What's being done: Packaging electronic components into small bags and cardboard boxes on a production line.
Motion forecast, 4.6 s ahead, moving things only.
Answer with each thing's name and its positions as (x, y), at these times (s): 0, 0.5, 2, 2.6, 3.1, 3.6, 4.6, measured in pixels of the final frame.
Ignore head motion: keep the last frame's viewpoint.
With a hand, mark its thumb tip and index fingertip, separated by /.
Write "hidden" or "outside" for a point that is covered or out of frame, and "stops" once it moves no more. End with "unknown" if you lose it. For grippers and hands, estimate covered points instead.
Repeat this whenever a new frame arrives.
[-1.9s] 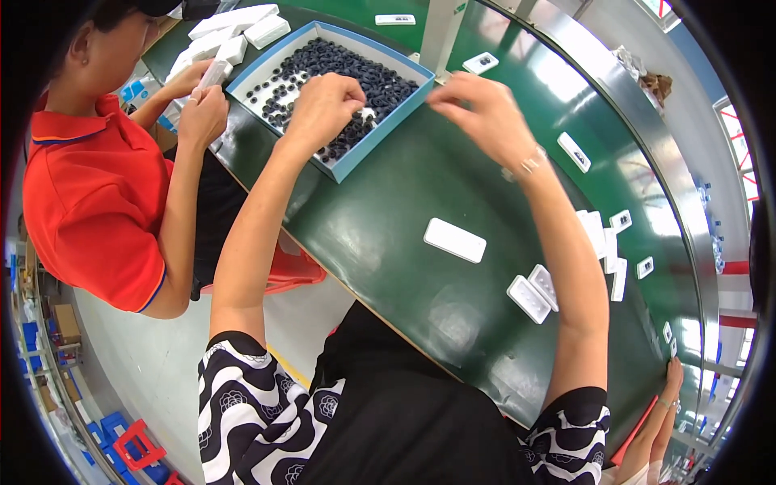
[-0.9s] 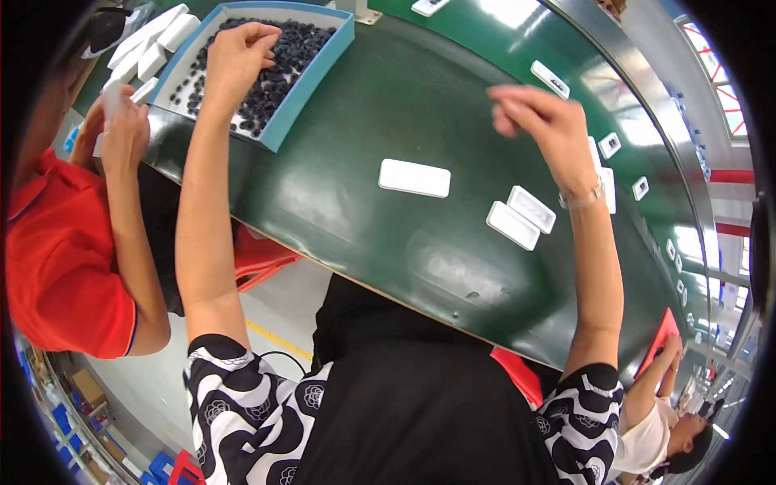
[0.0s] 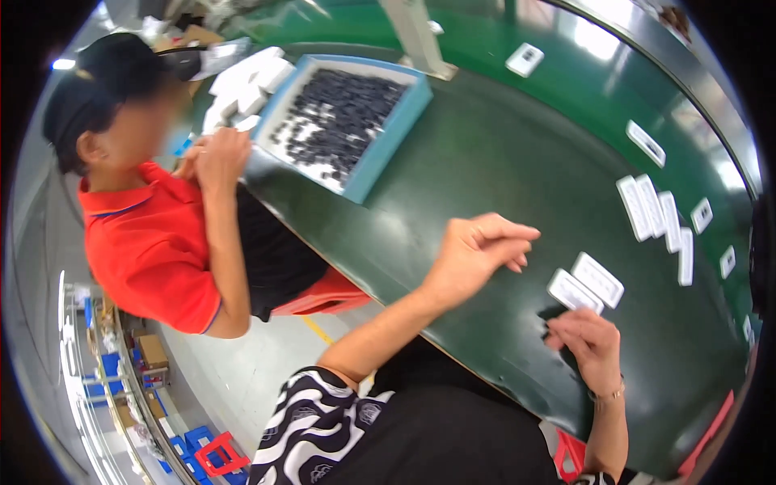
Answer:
white plastic tray: (575, 293) (575, 293) (581, 301) (578, 286) (555, 312) (620, 139) (613, 121)
white plastic tray: (469, 239) (469, 239) (469, 239) (469, 239) (469, 239) (469, 239) (441, 237)
small black ear tip: hidden (561, 280) (582, 288) (578, 282) hidden hidden hidden
small black ear tip: hidden (599, 299) (578, 296) (587, 287) (566, 311) hidden hidden
left hand: (522, 245)/(532, 233) (553, 276)/(560, 266) (571, 287)/(569, 285) (559, 259)/(553, 250) (309, 49)/(271, 50) (384, 95)/(381, 64) (358, 99)/(363, 90)
right hand: (561, 330)/(553, 326) (604, 308)/(607, 298) (581, 300)/(589, 300) (582, 309)/(597, 288) (569, 332)/(578, 319) (632, 170)/(640, 153) (482, 252)/(474, 217)

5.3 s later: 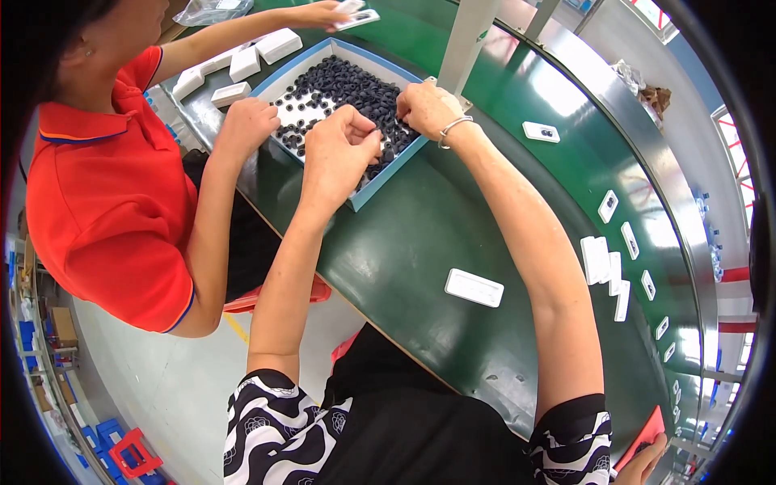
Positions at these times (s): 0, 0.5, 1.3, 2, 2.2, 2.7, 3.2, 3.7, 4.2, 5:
white plastic tray: (474, 287) (474, 287) (474, 287) (466, 259) (466, 257) (467, 255) stops
small black ear tip: hidden hidden (519, 267) (488, 265) (479, 264) (459, 262) (460, 261) (460, 260) (463, 260) hidden
left hand: (378, 132)/(371, 132) (358, 130)/(357, 126) (454, 227)/(462, 218) (451, 261)/(453, 253) (448, 259)/(453, 253) (448, 260)/(453, 253) (451, 258)/(455, 253) stops
right hand: (407, 116)/(400, 116) (394, 119)/(392, 114) (522, 263)/(516, 258) (460, 268)/(464, 264) (460, 265)/(465, 263) (467, 265)/(466, 258) (470, 261)/(469, 256) (468, 260)/(469, 257) (475, 257)/(473, 252) (474, 266)/(471, 257)

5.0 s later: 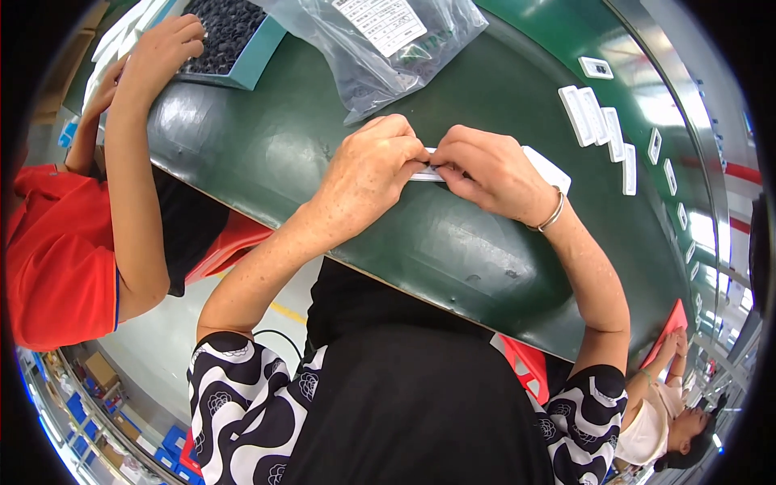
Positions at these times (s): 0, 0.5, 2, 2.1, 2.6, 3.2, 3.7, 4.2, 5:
white plastic tray: (427, 166) (431, 166) (424, 164) (422, 164) (421, 169) (425, 167) (416, 165) (417, 166) (601, 73)
left hand: (416, 163)/(421, 157) (417, 168)/(415, 164) (412, 166)/(414, 162) (409, 167)/(411, 163) (409, 166)/(419, 158) (413, 172)/(421, 161) (416, 164)/(416, 160) (417, 179)/(418, 172) outside/(232, 2)
right hand: (448, 173)/(441, 162) (449, 175)/(440, 162) (442, 184)/(440, 163) (442, 184)/(440, 164) (439, 189)/(441, 164) (442, 190)/(444, 168) (442, 189)/(441, 166) (449, 192)/(444, 173) (614, 84)/(622, 67)

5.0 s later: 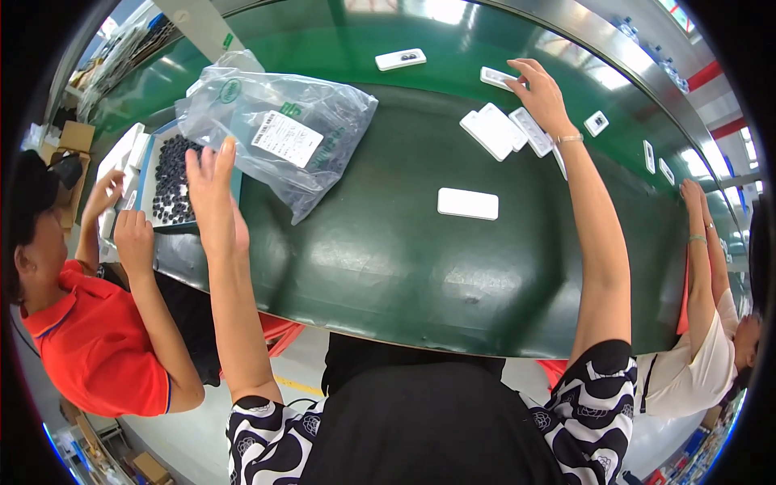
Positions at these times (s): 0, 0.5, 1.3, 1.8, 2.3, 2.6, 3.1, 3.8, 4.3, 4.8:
white plastic tray: (500, 79) (626, 142) stops
clear plastic bag of black parts: (285, 133) (310, 118) (620, 243) (636, 248) (631, 242) (636, 241) (631, 241) (609, 219) (608, 234) (608, 236)
white plastic tray: (560, 161) (560, 161) (560, 161) (560, 161) (560, 161) (560, 161) (560, 161) (560, 161) (560, 161) (539, 149)
white plastic tray: (531, 131) (531, 131) (531, 131) (531, 131) (531, 131) (531, 131) (531, 131) (531, 131) (531, 131) (510, 142)
white plastic tray: (504, 126) (504, 126) (504, 126) (504, 126) (504, 126) (504, 126) (504, 126) (504, 126) (490, 124) (446, 117)
white plastic tray: (485, 136) (485, 136) (485, 136) (485, 136) (485, 136) (485, 136) (485, 136) (485, 136) (456, 131) (430, 127)
left hand: (231, 145)/(193, 151) (270, 109)/(263, 96) (580, 304)/(575, 295) (583, 254)/(616, 243) (581, 269)/(589, 268) (574, 284)/(595, 279) (572, 296)/(600, 287) (543, 263)/(564, 256) (504, 120)/(512, 109) (515, 164)/(529, 135)
right hand: (507, 81)/(505, 61) (364, 144)/(385, 91) (648, 178)/(640, 166) (654, 177)/(651, 168) (626, 269)/(632, 248) (625, 240)/(632, 206) (605, 214)/(623, 186) (584, 182)/(594, 183) (574, 235)/(592, 214) (566, 240)/(583, 213)

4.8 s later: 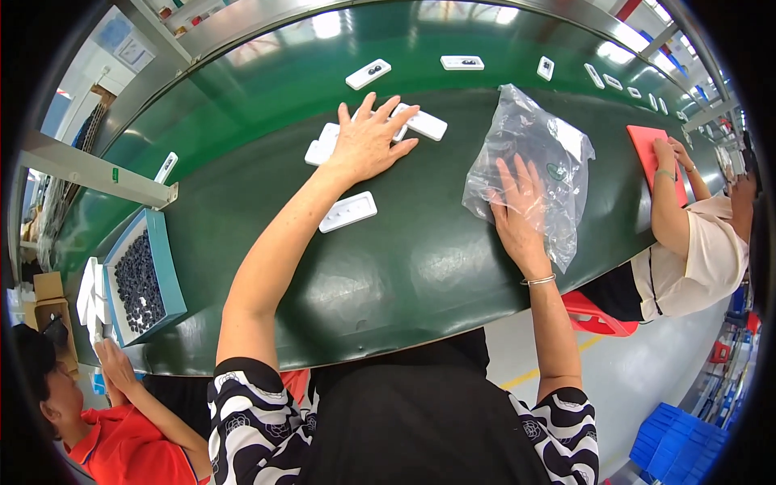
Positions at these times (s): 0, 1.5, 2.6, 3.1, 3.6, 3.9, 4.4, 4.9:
white plastic tray: (422, 122) (390, 197) (402, 200) (405, 213) (400, 221) (397, 222) (397, 202) (398, 188)
white plastic tray: (395, 129) (365, 225) stops
white plastic tray: (332, 135) (325, 234) stops
white plastic tray: (318, 153) (306, 253) stops
small black ear tip: hidden hidden (438, 189) (412, 206) (409, 205) (408, 205) (405, 205) (408, 189)
left hand: (411, 145)/(413, 111) (491, 200)/(497, 195) (397, 200)/(395, 193) (397, 201)/(399, 200) (386, 200)/(390, 202) (386, 204)/(392, 199) (387, 208)/(395, 200) (388, 196)/(401, 182)
right hand: (493, 194)/(498, 160) (510, 200)/(509, 192) (445, 194)/(438, 185) (421, 206)/(418, 199) (410, 215)/(411, 211) (413, 217)/(411, 211) (420, 224)/(412, 204) (452, 218)/(442, 194)

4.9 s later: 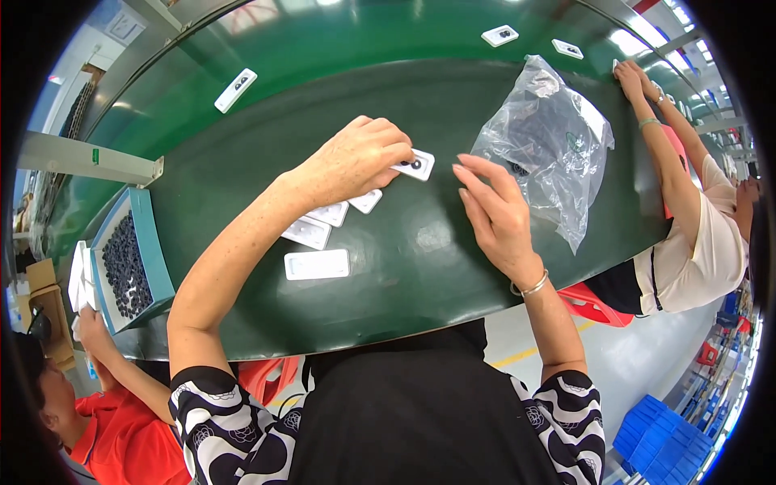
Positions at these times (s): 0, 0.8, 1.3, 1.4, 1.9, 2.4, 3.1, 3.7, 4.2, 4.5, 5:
white plastic tray: (406, 162) (400, 45) stops
white plastic tray: (365, 200) (365, 200) (365, 200) (365, 200) (365, 200) (353, 201) (355, 204) (374, 193) (375, 190) (373, 185) (372, 173)
small black ear tip: hidden hidden hidden hidden (403, 184) (362, 192) hidden hidden (379, 188) (379, 188) (377, 174)
left hand: (393, 170)/(409, 155) (498, 198)/(496, 193) (506, 167)/(513, 160) (506, 173)/(510, 166) (325, 162)/(332, 150) (350, 185)/(354, 179) (349, 190)/(353, 183) (370, 181)/(374, 179) (374, 175)/(367, 167) (369, 179)/(357, 162) (359, 175)/(376, 150)
right hand: (463, 198)/(454, 172) (529, 182)/(529, 168) (526, 170)/(524, 160) (532, 177)/(531, 165) (413, 187)/(409, 174) (373, 193)/(370, 187) (370, 197)/(371, 195) (387, 189)/(386, 186) (389, 188)/(396, 180) (388, 188)/(394, 179) (387, 173)/(400, 163)

